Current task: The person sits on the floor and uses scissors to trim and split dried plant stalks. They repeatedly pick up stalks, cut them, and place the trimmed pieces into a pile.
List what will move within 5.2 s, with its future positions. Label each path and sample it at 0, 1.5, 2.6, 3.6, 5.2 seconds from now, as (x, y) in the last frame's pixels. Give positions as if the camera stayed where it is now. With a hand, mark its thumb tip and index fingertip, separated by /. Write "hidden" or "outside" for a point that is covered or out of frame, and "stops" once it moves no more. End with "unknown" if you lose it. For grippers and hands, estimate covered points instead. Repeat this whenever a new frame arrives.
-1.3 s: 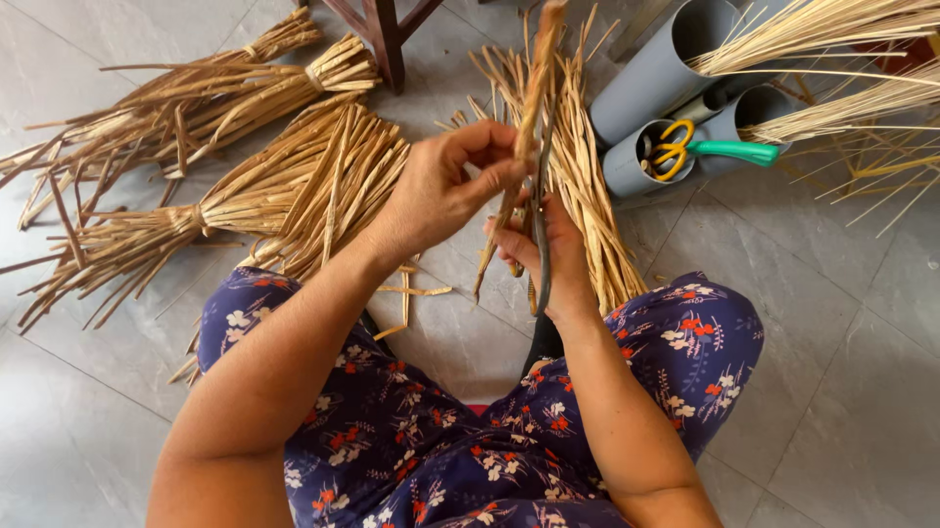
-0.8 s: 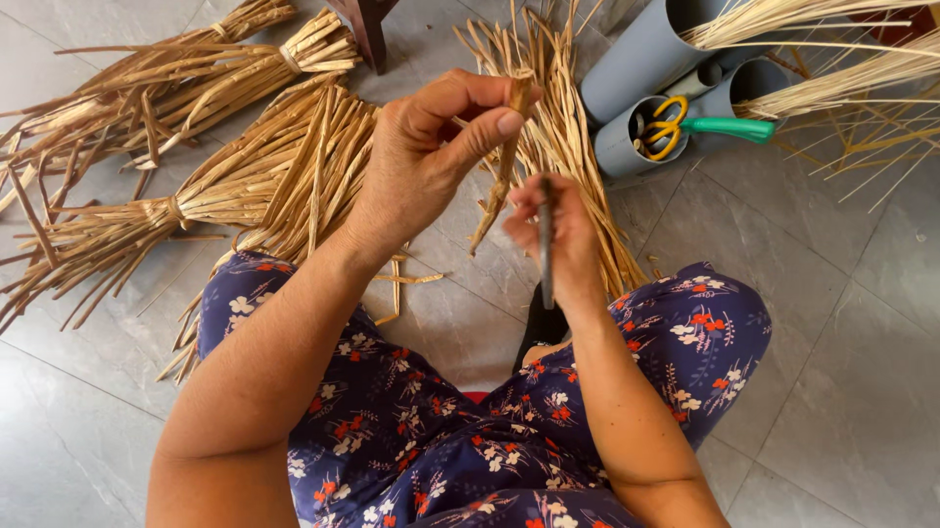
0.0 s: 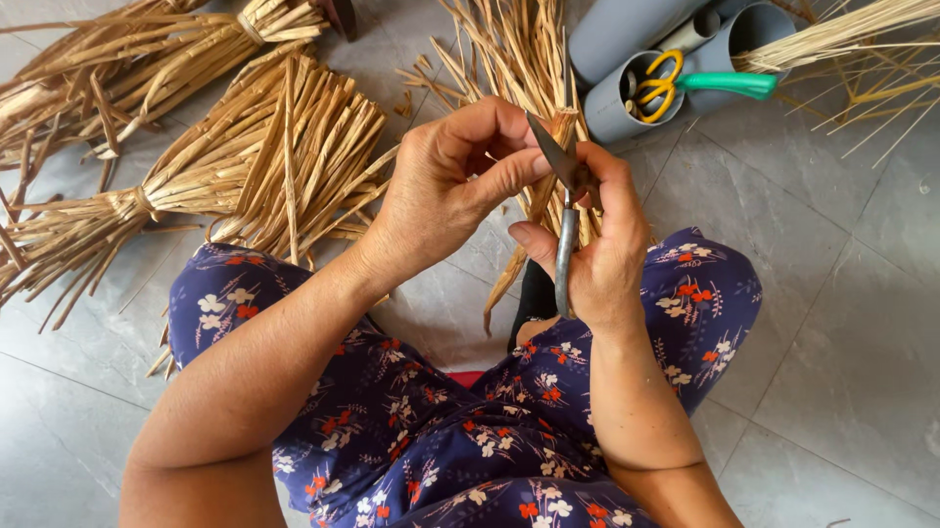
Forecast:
large metal scissors: (570, 183) (556, 178) (545, 173) (472, 171) (579, 171)
dried plant stalk: (538, 205) (521, 190) (524, 184) (443, 209) hidden
left hand: (543, 161)/(540, 149) (517, 160)/(529, 128) (511, 156)/(520, 142) (425, 139)/(430, 131) (268, 123)/(263, 122)
right hand: (507, 226)/(578, 152) (487, 223)/(568, 158) (490, 211)/(549, 157) (442, 207)/(457, 159) (554, 199)/(574, 162)

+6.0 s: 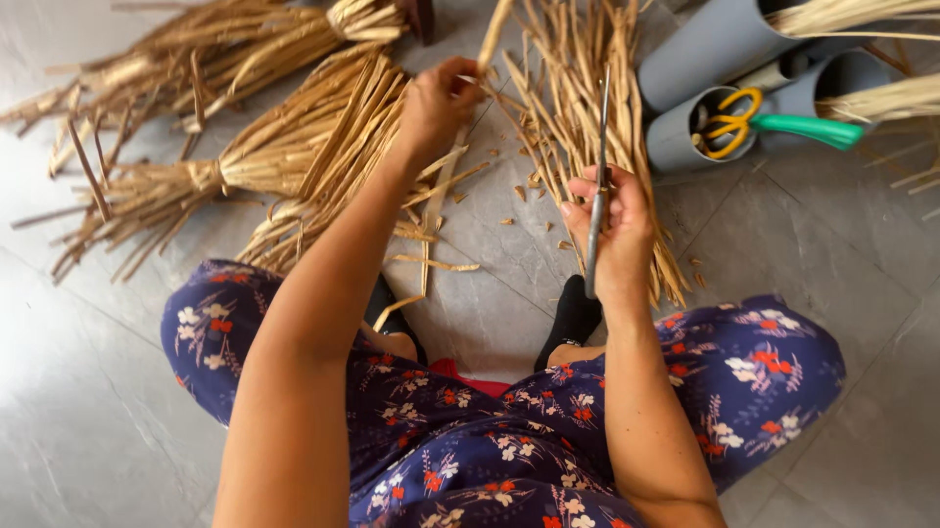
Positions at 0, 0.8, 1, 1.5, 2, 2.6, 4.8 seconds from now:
large metal scissors: (602, 183) (555, 189) (616, 170) (612, 200) (602, 214) (580, 216) (616, 205)
dried plant stalk: (470, 110) (540, 169) (545, 193) (580, 233) (580, 242) (557, 241) hidden
left hand: (481, 84)/(484, 75) (551, 110)/(572, 79) (556, 133)/(576, 110) (589, 184)/(584, 187) (581, 191)/(579, 194) (555, 188)/(544, 202) unknown
right hand: (563, 206)/(590, 170) (522, 215)/(538, 189) (557, 207)/(598, 158) (550, 244)/(621, 175) (544, 253)/(606, 188) (539, 257)/(577, 196) (587, 234)/(617, 196)

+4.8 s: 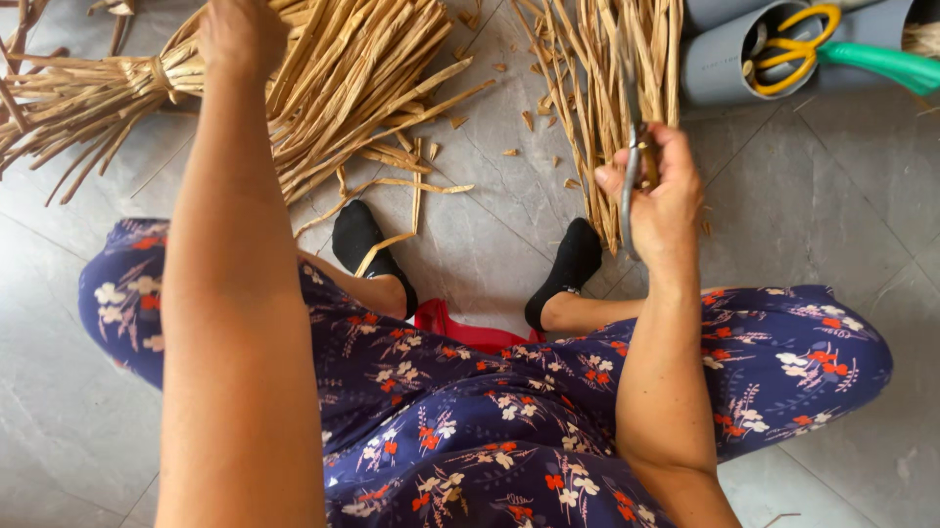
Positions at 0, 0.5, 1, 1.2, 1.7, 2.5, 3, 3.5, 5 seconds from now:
large metal scissors: (636, 139) (580, 154) (650, 108) (743, 107) (698, 115) (642, 154) (638, 155) stops
dried plant stalk: hidden hidden (543, 31) (614, 112) (611, 139) (599, 162) (598, 172) (605, 174) (596, 158)
right hand: (599, 171)/(638, 129) (556, 187)/(586, 138) (595, 144)/(632, 96) (652, 148)/(680, 99) (599, 146)/(658, 107) (566, 197)/(648, 131) (555, 195)/(655, 129) stops

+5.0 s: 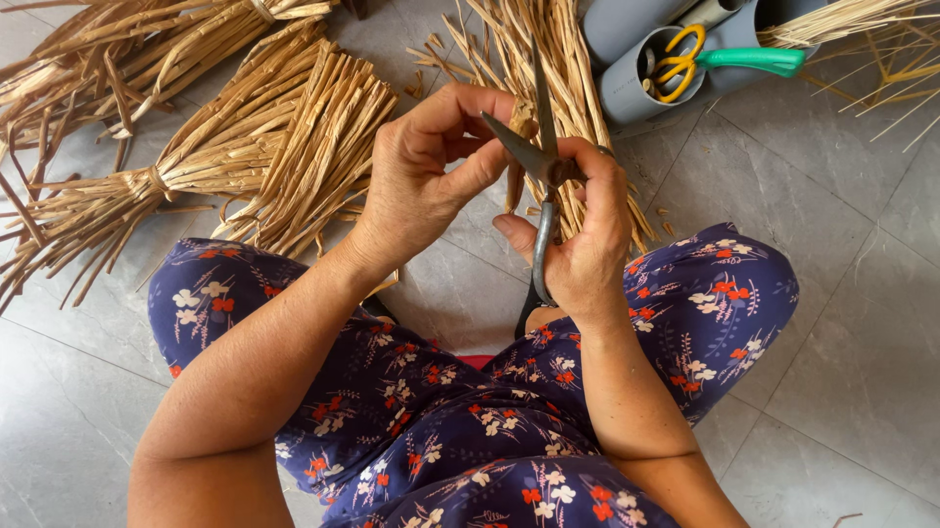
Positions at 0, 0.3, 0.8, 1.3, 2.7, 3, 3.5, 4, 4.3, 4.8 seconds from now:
large metal scissors: (554, 172) (548, 172) (548, 178) (537, 173) (579, 219) (609, 159) (628, 196) (616, 161) (555, 182) (539, 217)
dried plant stalk: (515, 176) (523, 200) (525, 205) (516, 203) (526, 225) hidden hidden hidden hidden hidden
left hand: (514, 149)/(515, 115) (514, 157)/(518, 131) (514, 154)/(510, 151) (506, 146)/(503, 143) (602, 384)/(617, 380) (374, 110)/(366, 92) (262, 267)/(274, 268) (277, 248)/(296, 251) (297, 202)/(310, 213) (316, 154)/(302, 158)
right hand: (491, 219)/(563, 152) (490, 221)/(563, 147) (491, 225)/(554, 153) (490, 221)/(536, 153) (556, 269)/(552, 236) (599, 175)/(615, 152) (627, 197)/(646, 182) (592, 190)/(614, 158) (545, 214)/(558, 176) (526, 244)/(539, 204)

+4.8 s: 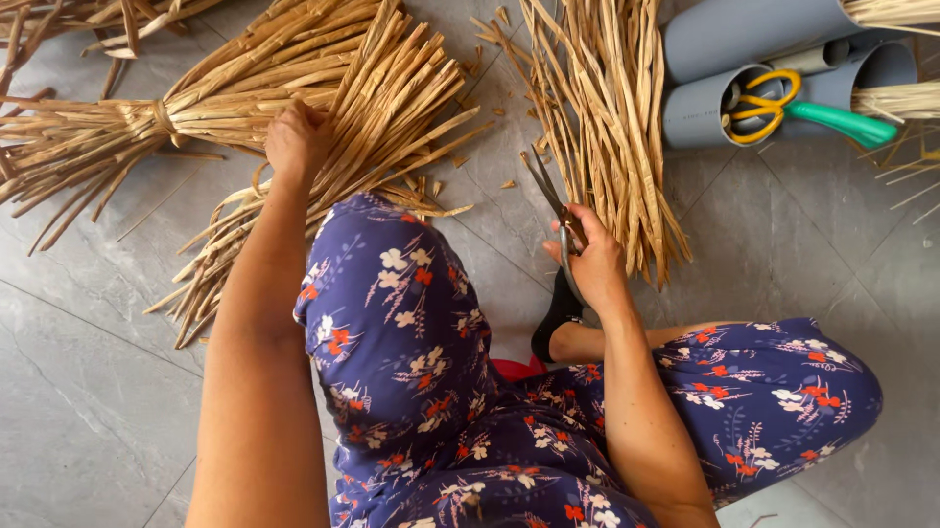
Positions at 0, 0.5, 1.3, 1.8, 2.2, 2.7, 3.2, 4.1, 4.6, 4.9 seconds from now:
large metal scissors: (566, 220) (594, 185) (632, 186) (555, 182) (617, 199) (676, 231) (663, 239) (634, 221) (752, 260) (736, 283)
dried plant stalk: hidden outside (702, 153) (629, 145) (615, 200) (626, 257) (656, 267) (591, 300) (594, 276) (635, 267)
left hand: (333, 106)/(316, 108) outside (651, 177)/(672, 154) (693, 111)/(708, 29) (683, 159)/(729, 95) (682, 207)/(673, 184) (674, 229)/(673, 214) (664, 274)/(650, 266) (654, 234)/(635, 220) (657, 256)/(645, 235)
right hand: (547, 245)/(567, 207) (556, 210)/(577, 170) (577, 205)/(580, 178) (510, 208)/(526, 185) (580, 195)/(613, 161) (604, 251)/(688, 203) (606, 260)/(664, 206) (587, 272)/(594, 236) (660, 253)/(723, 222) (659, 256)/(720, 250)

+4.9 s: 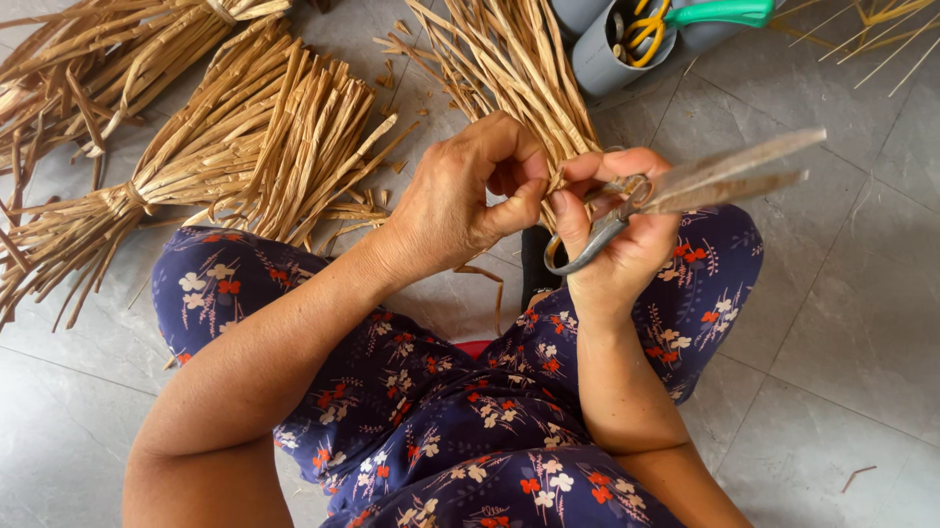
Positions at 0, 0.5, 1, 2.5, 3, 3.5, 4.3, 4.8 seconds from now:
large metal scissors: (636, 197) (626, 174) (647, 147) (543, 168) (535, 171) (527, 172) (495, 161) (608, 158)
dried plant stalk: (532, 208) (515, 243) (517, 242) (516, 196) (507, 197) (510, 202) (475, 187) (536, 170)
left hand: (543, 190)/(528, 175) (540, 193)/(520, 181) (540, 187)/(526, 174) (510, 151)/(502, 124) (498, 154)/(489, 143) (497, 162)/(487, 149) (448, 159)/(450, 126) (567, 354)/(587, 340)
right hand: (555, 192)/(610, 169) (553, 183)/(598, 152) (559, 179)/(601, 141) (495, 217)/(547, 151) (483, 219)/(537, 149) (478, 219)/(529, 158) (493, 188)/(479, 189) (561, 211)/(568, 161)

